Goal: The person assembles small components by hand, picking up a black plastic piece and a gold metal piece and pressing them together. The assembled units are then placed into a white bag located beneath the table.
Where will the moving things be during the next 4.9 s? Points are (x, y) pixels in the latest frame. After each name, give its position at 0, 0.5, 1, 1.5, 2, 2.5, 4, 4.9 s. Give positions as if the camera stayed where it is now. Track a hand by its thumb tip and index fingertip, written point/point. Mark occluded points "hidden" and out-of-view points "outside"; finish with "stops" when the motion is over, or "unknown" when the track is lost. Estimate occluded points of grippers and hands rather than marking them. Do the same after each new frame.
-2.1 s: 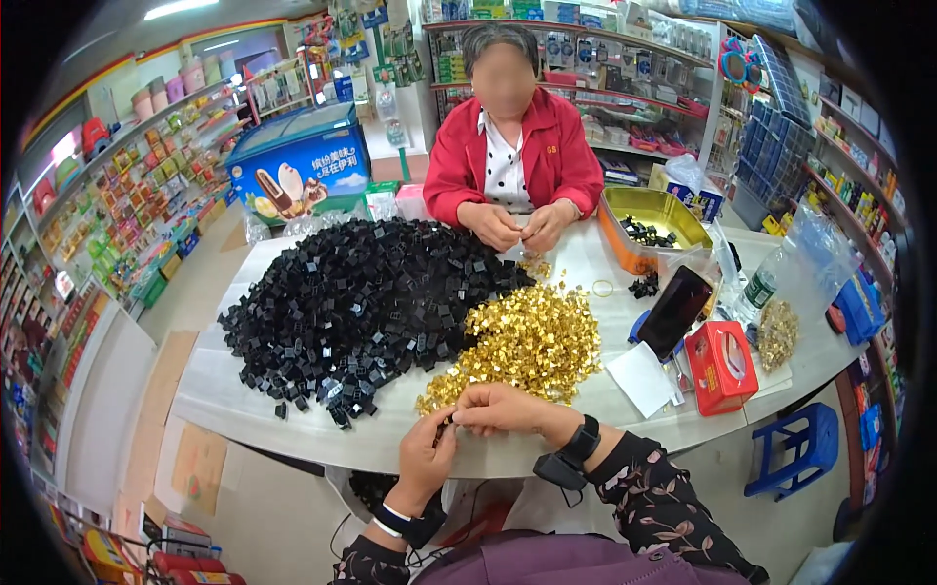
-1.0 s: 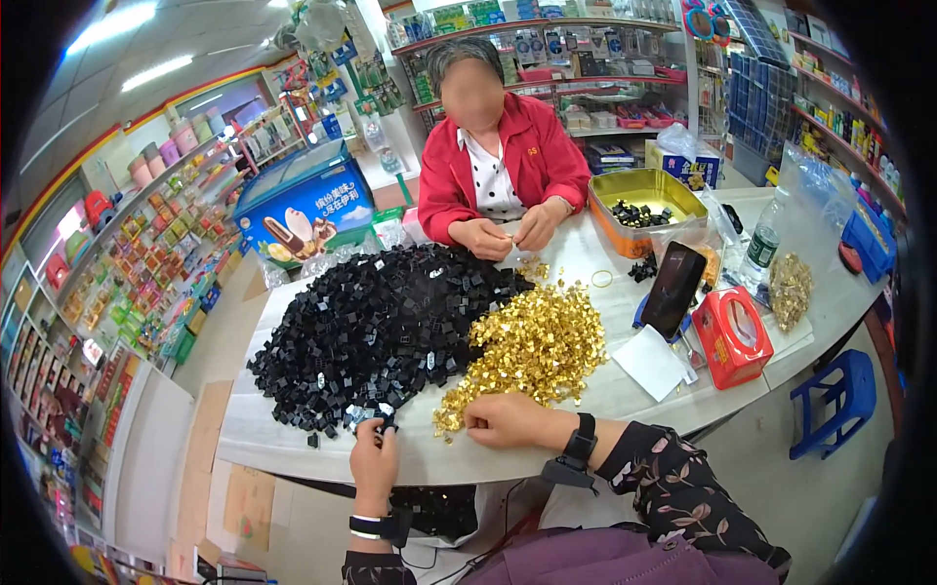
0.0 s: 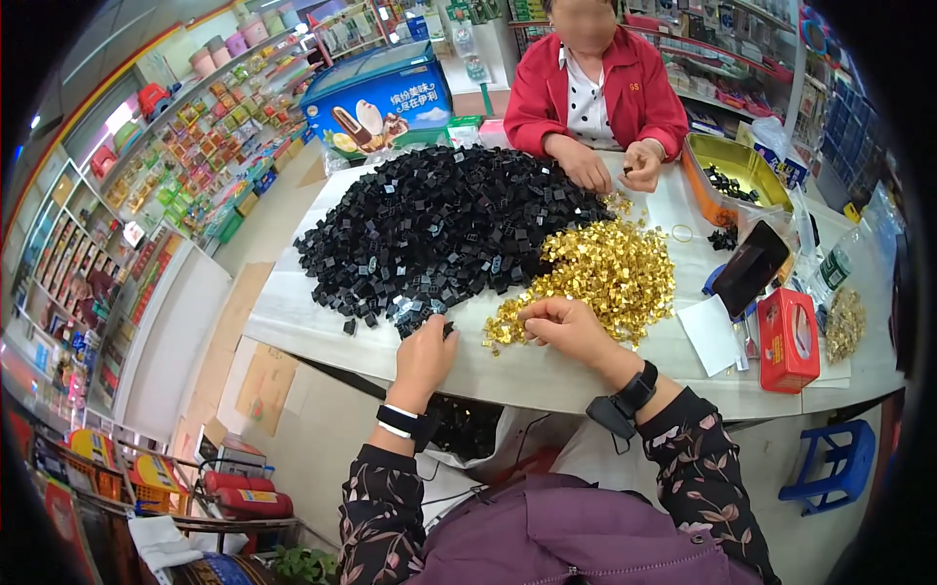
black plastic piece: (447, 329) (485, 353) (485, 351) (496, 352) (493, 360) (471, 334) (505, 341) (487, 320)
small gold metal clip: hidden hidden hidden hidden hidden (528, 318) (522, 332) (493, 323)
left hand: (456, 336)/(444, 326) (501, 345)/(499, 332) (503, 343)/(505, 335) (510, 355)/(510, 341) (507, 357)/(509, 343) (485, 331)/(481, 322) (515, 344)/(516, 327) (491, 324)/(497, 316)
right hand: (528, 324)/(521, 319) (514, 343)/(505, 335) (516, 344)/(507, 337) (514, 341)/(518, 343) (510, 351)/(518, 359) (532, 328)/(530, 321) (530, 330)/(533, 337) (520, 340)/(527, 339)

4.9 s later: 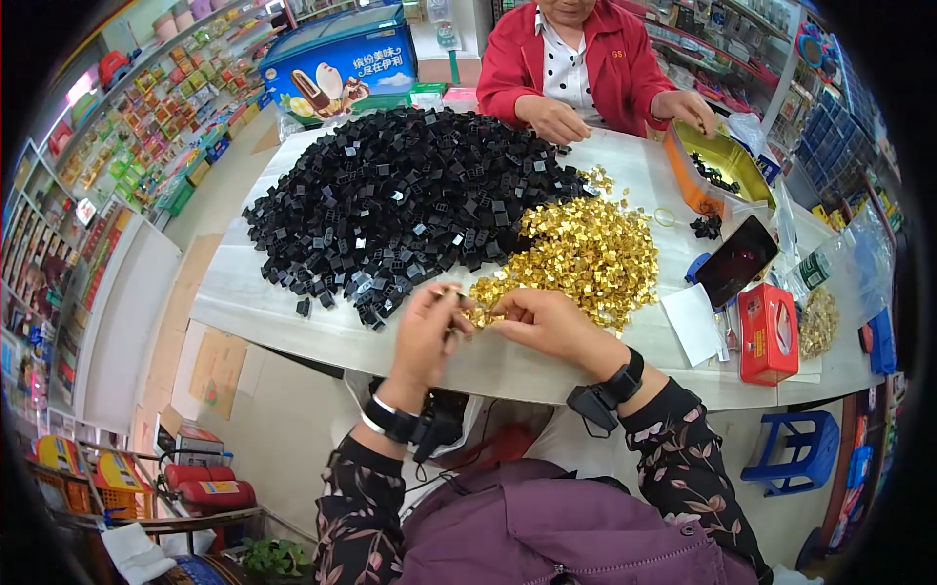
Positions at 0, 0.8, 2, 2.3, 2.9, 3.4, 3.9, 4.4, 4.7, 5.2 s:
black plastic piece: hidden hidden (487, 316) (487, 319) (491, 322) (475, 312) (464, 313) (485, 328) stops
small gold metal clip: hidden hidden (506, 314) (501, 316) (502, 322) (485, 307) (470, 308) (487, 325) (486, 322) hidden
left hand: (463, 304)/(470, 295) (471, 263)/(455, 250) (491, 324)/(492, 310) (494, 328)/(498, 311) (496, 334)/(497, 316) (485, 323)/(488, 305) (483, 317)/(477, 305) (495, 330)/(497, 310) stops
right hand: (496, 323)/(502, 321) (509, 324)/(513, 318) (512, 312)/(513, 307) (512, 320)/(509, 313) (510, 318)/(513, 321) (503, 321)/(507, 324) (510, 331)/(520, 321) (502, 323)/(508, 317) (503, 324)/(506, 322) (511, 322)/(512, 329)

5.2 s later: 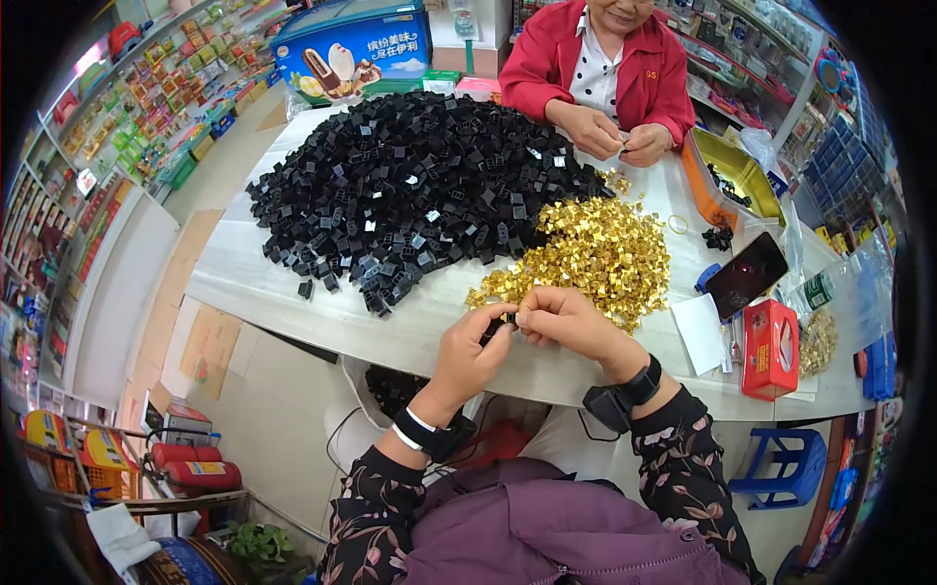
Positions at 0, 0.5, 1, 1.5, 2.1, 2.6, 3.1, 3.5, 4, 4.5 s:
black plastic piece: hidden hidden hidden hidden (489, 323) (500, 320) (505, 322) (503, 326) (449, 309) (495, 316)
small gold metal clip: hidden hidden hidden hidden (513, 313) (514, 315) hidden hidden hidden (492, 320)
left hand: (507, 331)/(509, 311) (508, 333)/(515, 313) (432, 394)/(436, 387) (421, 315)/(413, 294) (492, 331)/(487, 313) (505, 331)/(505, 310) (506, 332)/(510, 312) (502, 333)/(508, 313) (463, 314)/(459, 294) (499, 328)/(499, 305)
right hand: (523, 317)/(523, 325) (522, 326)/(524, 329) (518, 326)/(520, 314) (528, 328)/(532, 321) (522, 316)/(524, 315) (526, 313)/(522, 320) (523, 320)/(523, 328) (516, 324)/(518, 330) (504, 329)/(511, 318) (520, 310)/(517, 313)

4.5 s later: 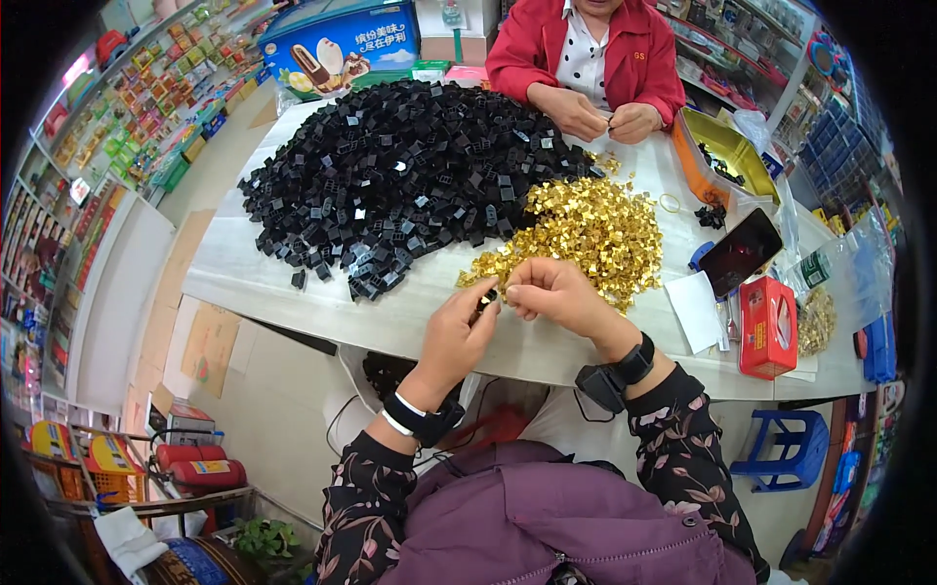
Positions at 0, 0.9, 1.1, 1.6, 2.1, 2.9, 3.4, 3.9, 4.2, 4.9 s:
black plastic piece: (488, 297) (465, 290) (421, 288) (399, 268) hidden hidden hidden hidden hidden hidden
small gold metal clip: (485, 301) (461, 289) hidden hidden hidden hidden hidden hidden hidden hidden
small gold metal clip: (504, 294) (476, 287) hidden hidden hidden hidden hidden hidden hidden hidden
left hand: (492, 309)/(491, 286) (468, 302)/(474, 283) (410, 286)/(423, 274) (390, 258)/(405, 257) (409, 252)/(409, 237) (482, 300)/(486, 281) (486, 302)/(490, 284) (493, 310)/(496, 288) (490, 314)/(495, 292) (483, 301)/(491, 284)
right hand: (512, 289)/(509, 293) (494, 300)/(497, 299) (488, 311)/(493, 299) (499, 303)/(499, 295) (503, 297)/(504, 291) (505, 282)/(504, 285) (506, 285)/(505, 291) (505, 293)/(508, 299) (505, 297)/(506, 300) (504, 287)/(502, 287)

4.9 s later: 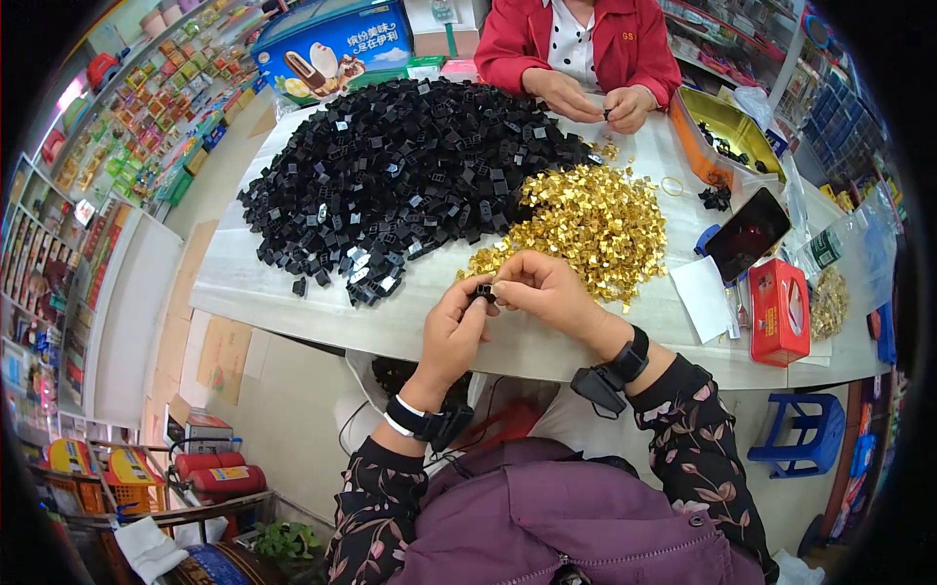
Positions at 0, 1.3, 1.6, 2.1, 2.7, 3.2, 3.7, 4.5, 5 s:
black plastic piece: (485, 292) (485, 299) (485, 302) (484, 295) (490, 293) (492, 299) (485, 305) (488, 305) (403, 284)
left hand: (482, 300)/(489, 282) (490, 313)/(490, 290) (491, 312)/(493, 291) (486, 306)/(492, 285) (488, 307)/(493, 277) (488, 306)/(486, 285) (491, 315)/(489, 296) (491, 316)/(493, 294) (398, 280)/(406, 270)
right hand: (501, 286)/(500, 285) (506, 292)/(506, 302) (504, 296)/(507, 306) (502, 295)/(504, 296) (503, 292)/(493, 281) (505, 307)/(492, 282) (507, 305)/(508, 302) (504, 298)/(509, 304) (494, 310)/(494, 307)

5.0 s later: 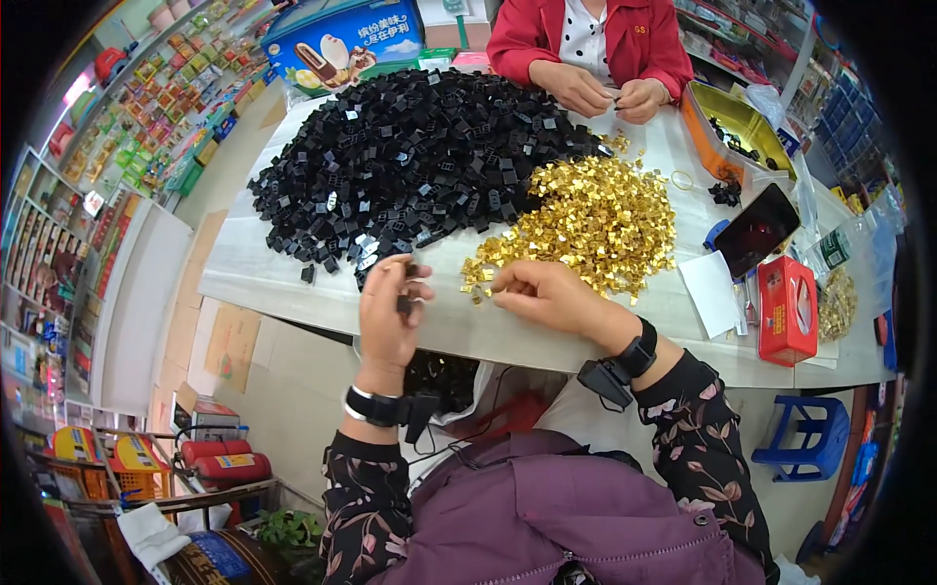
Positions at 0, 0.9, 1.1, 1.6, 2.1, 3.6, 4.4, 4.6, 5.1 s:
black plastic piece: hidden (424, 253) (438, 251) (490, 285) (494, 289) (498, 291) hidden hidden hidden
left hand: (405, 266)/(414, 257) (428, 264)/(422, 250) (442, 260)/(439, 242) (495, 294)/(497, 272) (498, 298)/(498, 277) (504, 304)/(503, 285) (397, 275)/(405, 276) (406, 281)/(399, 282) (426, 296)/(410, 282)
right hand: (502, 298)/(501, 296) (507, 290)/(512, 285) (512, 282)/(516, 278) (510, 273)/(509, 282) (508, 280)/(513, 291) (511, 285)/(515, 289) (503, 291)/(506, 283) (504, 295)/(504, 287) (511, 278)/(516, 272)

